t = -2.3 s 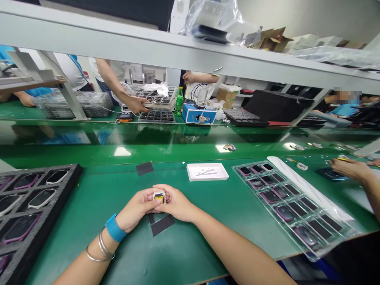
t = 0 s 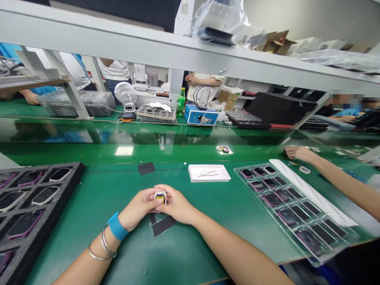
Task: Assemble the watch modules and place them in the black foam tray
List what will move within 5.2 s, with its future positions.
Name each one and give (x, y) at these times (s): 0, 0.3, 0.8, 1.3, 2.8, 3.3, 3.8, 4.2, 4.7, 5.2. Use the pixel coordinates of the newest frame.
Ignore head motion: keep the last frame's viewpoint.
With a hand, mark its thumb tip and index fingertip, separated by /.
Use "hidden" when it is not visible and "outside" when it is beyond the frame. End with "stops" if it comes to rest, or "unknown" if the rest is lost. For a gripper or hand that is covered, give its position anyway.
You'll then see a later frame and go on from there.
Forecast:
white watch module: (160, 198) (160, 198) (160, 198) (136, 172) hidden hidden hidden hidden hidden hidden
purple watch module: (225, 150) (225, 150) (225, 150) (225, 150) (225, 150) (211, 136) (213, 141) (216, 125) (157, 196) (154, 188)
left hand: (167, 200)/(169, 197) (166, 200)/(169, 197) (166, 199)/(169, 196) (141, 176)/(138, 165) unknown
right hand: (156, 210)/(153, 189) (156, 210)/(153, 189) (155, 211)/(153, 189) (167, 186)/(168, 177) (209, 146)/(213, 144) (208, 148)/(212, 146) (209, 148)/(210, 151) (204, 141)/(206, 135) (161, 195)/(163, 180) (165, 191)/(163, 190)

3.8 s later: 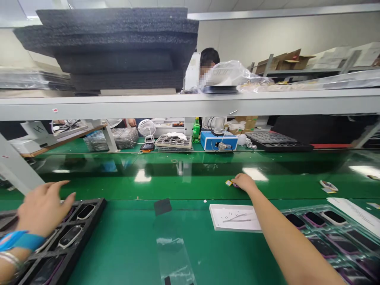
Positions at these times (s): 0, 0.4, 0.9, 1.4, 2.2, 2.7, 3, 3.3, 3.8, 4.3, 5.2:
purple watch module: (235, 183) (233, 180) outside (165, 263) (176, 257) (175, 261) (174, 258) (183, 264) (187, 268) (181, 263) (173, 256)
left hand: (76, 186)/(74, 182) (153, 205)/(153, 192) (184, 262)/(183, 229) (172, 252)/(174, 225) (177, 259)/(176, 230) (176, 245)/(175, 220) (172, 239)/(174, 220) (181, 252)/(179, 224) (188, 264)/(182, 237) (184, 258)/(179, 235) (171, 242)/(170, 224)
right hand: (233, 181)/(234, 184) (225, 174)/(226, 167) (177, 253)/(179, 232) (182, 249)/(179, 248) (181, 254)/(180, 253) (185, 247)/(185, 250) (229, 216)/(225, 219) (193, 236)/(189, 234) (187, 243)/(184, 246) (187, 249)/(177, 245) (184, 254)/(184, 234)

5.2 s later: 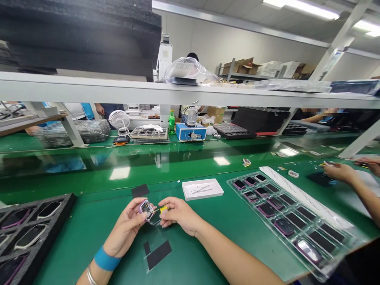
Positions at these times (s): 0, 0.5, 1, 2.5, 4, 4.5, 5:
purple watch module: (147, 210) (151, 214) (156, 224) (140, 213) (151, 220) (149, 220) (153, 219)
left hand: (148, 211)/(147, 200) (152, 215)/(153, 203) (161, 220)/(163, 214) (144, 208)/(145, 204) (159, 213)/(160, 208) (157, 213)/(159, 207) (157, 217)/(160, 208)
right hand: (158, 217)/(159, 206) (163, 206)/(162, 201) (160, 213)/(155, 208) (145, 243)/(146, 246) (154, 220)/(158, 215) (154, 221)/(153, 220) (159, 209)/(158, 210)

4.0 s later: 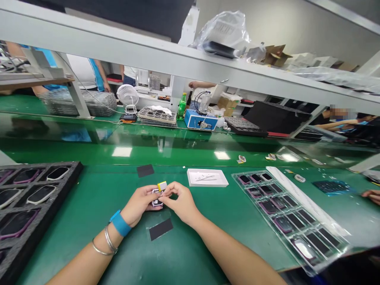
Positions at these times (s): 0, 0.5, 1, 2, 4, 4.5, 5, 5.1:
white watch module: (242, 159) (242, 159) (242, 159) (242, 159) (228, 154) (220, 145) (221, 210) (218, 213)
right hand: (160, 199)/(165, 195) (160, 199)/(159, 199) (166, 190)/(164, 190) (162, 197)/(162, 184) (226, 153)/(230, 153) (211, 150)/(213, 141) (169, 198)/(173, 177) (167, 202)/(171, 181)

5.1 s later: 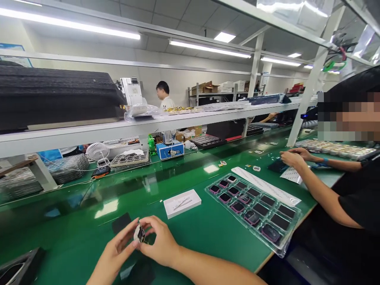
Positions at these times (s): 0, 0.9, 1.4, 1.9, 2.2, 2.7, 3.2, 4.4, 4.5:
white watch module: (140, 234) (123, 238) (124, 236) (114, 237) (114, 238) (123, 241) (123, 239) (129, 248) (128, 249)
left hand: (134, 239)/(136, 223) (134, 251)/(133, 233) (133, 244)/(132, 229) (123, 242)/(125, 230) (124, 243)/(126, 230) (133, 248)/(132, 233) (132, 244)/(132, 232) (141, 245)/(144, 240) (142, 244)/(143, 242)
right hand: (138, 248)/(138, 224) (136, 247)/(135, 246) (138, 244)/(137, 244) (145, 256)/(137, 248) (141, 237)/(136, 235) (141, 239)/(138, 242) (137, 242)/(138, 238) (140, 239)/(133, 235) (139, 240)/(133, 234)

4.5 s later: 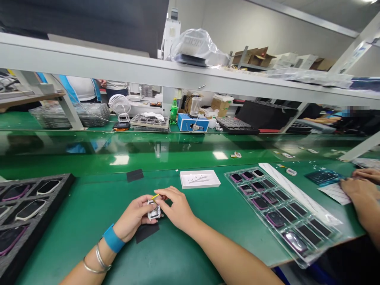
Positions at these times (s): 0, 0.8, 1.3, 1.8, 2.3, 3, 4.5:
white watch module: (154, 210) (145, 214) (145, 214) (149, 212) (148, 212) (149, 210) (154, 204)
left hand: (160, 204)/(160, 202) (151, 207)/(153, 205) (151, 207)/(152, 205) (156, 203)/(154, 202) (156, 204)/(154, 203) (156, 203)/(154, 201) (157, 206)/(160, 195)
right hand: (158, 199)/(152, 192) (156, 222)/(155, 223) (160, 218)/(160, 222) (155, 209)/(159, 208) (153, 212)/(155, 209) (153, 207)/(157, 195) (152, 217)/(154, 191)

